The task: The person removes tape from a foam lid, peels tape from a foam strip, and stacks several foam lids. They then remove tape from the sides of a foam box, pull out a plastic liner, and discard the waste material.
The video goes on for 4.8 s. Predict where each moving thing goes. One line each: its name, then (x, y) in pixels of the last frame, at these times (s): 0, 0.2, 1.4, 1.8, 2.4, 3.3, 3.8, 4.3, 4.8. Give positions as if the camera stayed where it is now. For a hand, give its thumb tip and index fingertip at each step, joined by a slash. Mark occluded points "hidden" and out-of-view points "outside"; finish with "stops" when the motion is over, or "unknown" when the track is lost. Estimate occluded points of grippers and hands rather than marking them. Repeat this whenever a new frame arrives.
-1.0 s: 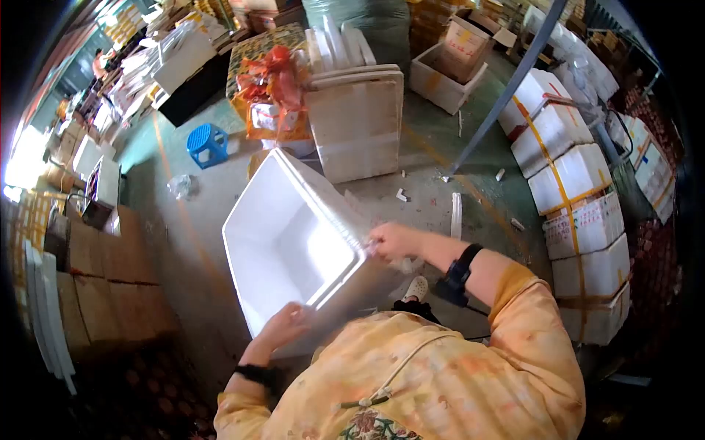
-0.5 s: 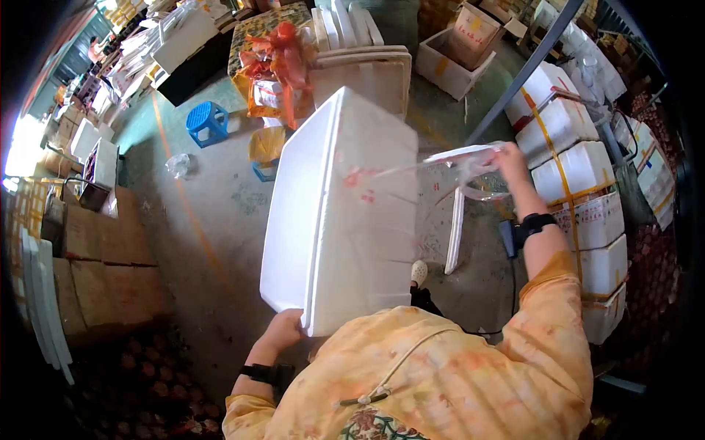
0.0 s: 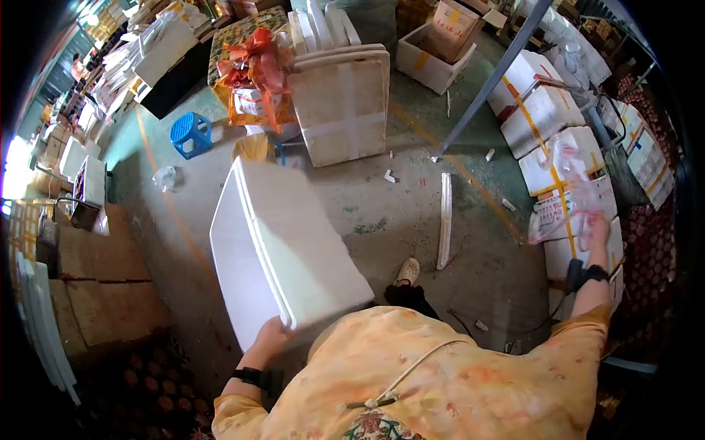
white foam box: (281, 255) (273, 274) (285, 402) (294, 429) (302, 429) (336, 418) (253, 402) (239, 428) (265, 431)
clear packing tape with red print: (571, 198) (531, 217) (379, 222) (305, 234) (258, 268) (208, 306) (185, 255) (190, 237) (167, 287)
left hand: (296, 333)/(286, 328) (288, 322)/(276, 319) (351, 392)/(338, 391) (329, 419)/(326, 418) (310, 418)/(308, 418) (323, 397)/(319, 398) (256, 402)/(254, 405) (226, 408)/(230, 411) (258, 408)/(259, 407)
right hand: (596, 212)/(593, 211) (553, 226)/(552, 218) (366, 209)/(369, 204) (291, 223)/(292, 219) (216, 260)/(215, 255) (188, 296)/(187, 292) (175, 246)/(176, 241) (182, 220)/(183, 215) (143, 274)/(144, 270)

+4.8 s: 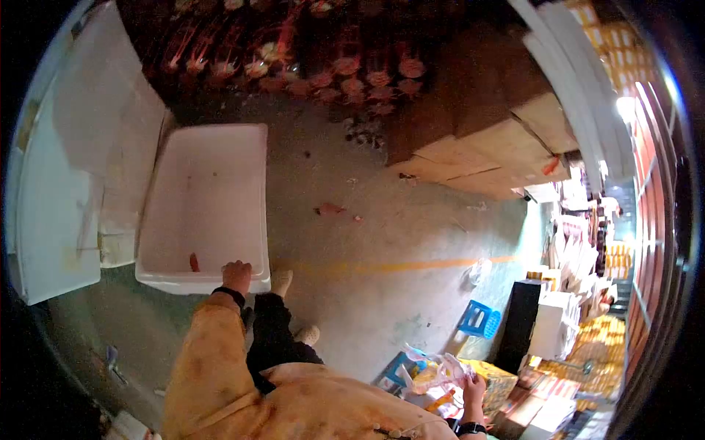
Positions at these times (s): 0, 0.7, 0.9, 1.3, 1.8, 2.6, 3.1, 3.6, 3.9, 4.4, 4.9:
white foam box: (206, 209) (211, 227) (228, 234) (228, 234) hidden hidden hidden hidden hidden hidden hidden
clear packing tape with red print: (438, 370) (435, 344) (432, 361) (449, 392) (478, 410) outside outside outside outside outside (469, 430)
left hand: (245, 274)/(244, 269) (240, 319)/(233, 308) (249, 322)/(241, 310) (342, 352)/(344, 322) (441, 430)/(464, 408) outside outside outside outside outside (461, 431)/(466, 428)
right hand: (468, 375)/(467, 376) (451, 361)/(451, 360) (449, 375)/(451, 377) (456, 395)/(455, 394) (466, 427)/(476, 424) outside outside outside outside outside outside

